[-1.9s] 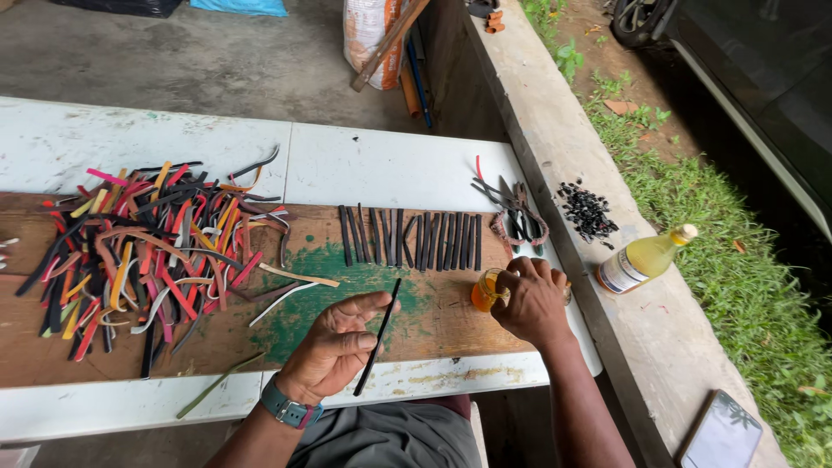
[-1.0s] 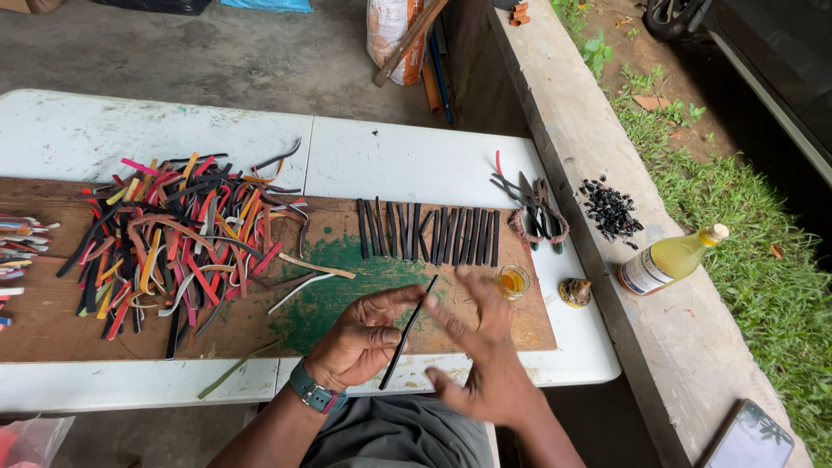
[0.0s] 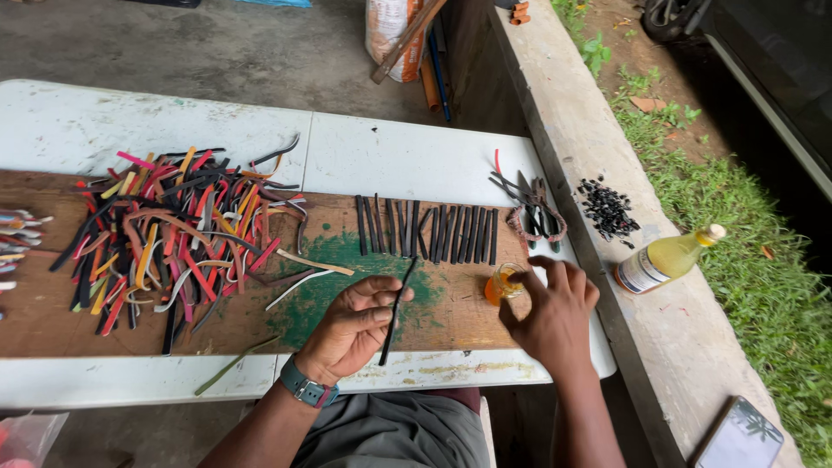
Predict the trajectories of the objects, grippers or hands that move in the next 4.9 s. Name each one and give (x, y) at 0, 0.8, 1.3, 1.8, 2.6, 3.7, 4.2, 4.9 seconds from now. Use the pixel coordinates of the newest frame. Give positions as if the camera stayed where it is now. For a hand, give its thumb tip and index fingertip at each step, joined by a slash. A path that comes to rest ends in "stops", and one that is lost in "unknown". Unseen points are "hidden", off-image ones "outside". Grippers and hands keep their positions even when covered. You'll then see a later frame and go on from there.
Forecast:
black strip: (395, 311) (409, 289) (410, 286) (402, 272) (403, 304) (358, 225) (351, 218) (351, 218)
left hand: (386, 315)/(396, 282) (397, 316)/(402, 272) (399, 312)/(401, 261) (396, 313)/(396, 240) (387, 347)/(405, 271) (357, 219)/(354, 215) (349, 202)/(338, 183) (219, 234)/(211, 226)
right hand: (502, 302)/(513, 277) (470, 373)/(426, 296) (430, 385)/(418, 313) (418, 389)/(417, 327) (439, 348)/(438, 284) (492, 333)/(508, 292) (490, 339)/(506, 300) (441, 345)/(450, 306)

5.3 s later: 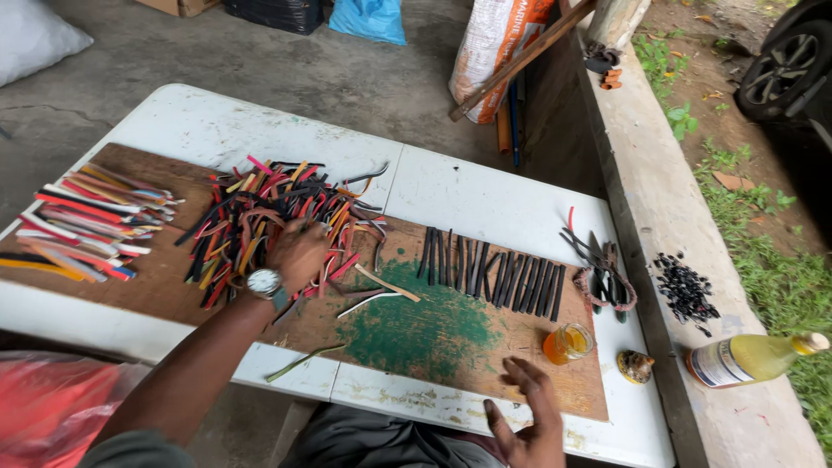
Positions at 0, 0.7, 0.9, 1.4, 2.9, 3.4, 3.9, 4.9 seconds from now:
thin dark gray strip: hidden (379, 266) (399, 296) (441, 313) (375, 291) hidden hidden hidden
left hand: (320, 250)/(319, 254) (379, 271)/(374, 259) (400, 289)/(404, 274) (436, 311)/(442, 294) (373, 302)/(375, 293) (297, 251)/(292, 240) (273, 214)/(274, 200) (298, 187)/(304, 178)
right hand: (487, 403)/(507, 364) (546, 362)/(562, 339) (562, 372)/(577, 343) (565, 387)/(577, 365) (631, 276)/(662, 261) (589, 294)/(619, 272) (532, 334)/(559, 306) (522, 370)/(552, 336)

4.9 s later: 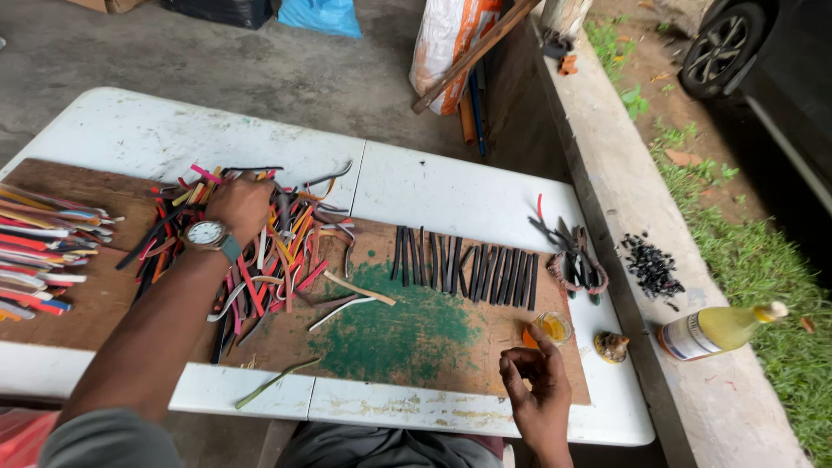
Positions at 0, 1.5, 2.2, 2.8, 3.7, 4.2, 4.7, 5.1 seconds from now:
black strip: hidden (362, 254) (422, 374) (412, 372) (416, 360) (448, 350) (443, 314) (444, 329)
left hand: (266, 196)/(271, 187) (361, 233)/(357, 220) (419, 354)/(432, 318) (418, 344)/(432, 309) (421, 335)/(433, 301) (437, 353)/(438, 325) (443, 344)/(437, 317) (435, 357)/(438, 317)
right hand: (505, 362)/(532, 326) (472, 388)/(471, 343) (458, 378)/(460, 321) (450, 401)/(446, 350) (438, 409)/(440, 351) (439, 369)/(490, 317) (451, 361)/(501, 318) (463, 381)/(468, 320)

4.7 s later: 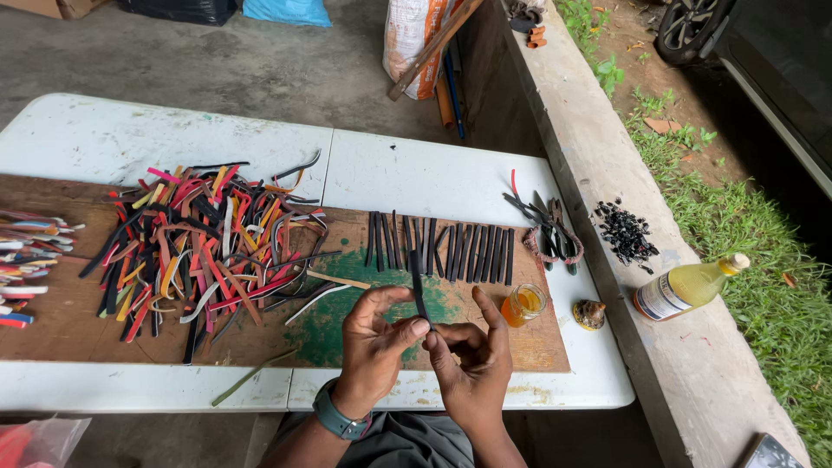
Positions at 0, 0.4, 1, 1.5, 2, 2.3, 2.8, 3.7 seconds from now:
black strip: (420, 296) (421, 312) (414, 321) (412, 316) (413, 309) (420, 308) (429, 313) (435, 316)
left hand: (420, 326)/(414, 300) (414, 339)/(414, 301) (406, 336)/(409, 296) (410, 344)/(411, 288) (405, 339)/(409, 270) (408, 344)/(419, 279) (412, 349)/(433, 285) (418, 356)/(439, 285)
right hand: (432, 342)/(478, 296) (441, 359)/(444, 300) (453, 378)/(428, 307) (429, 381)/(417, 316) (462, 352)/(471, 319) (527, 319)/(530, 305) (498, 335)/(503, 303) (452, 405)/(441, 352)

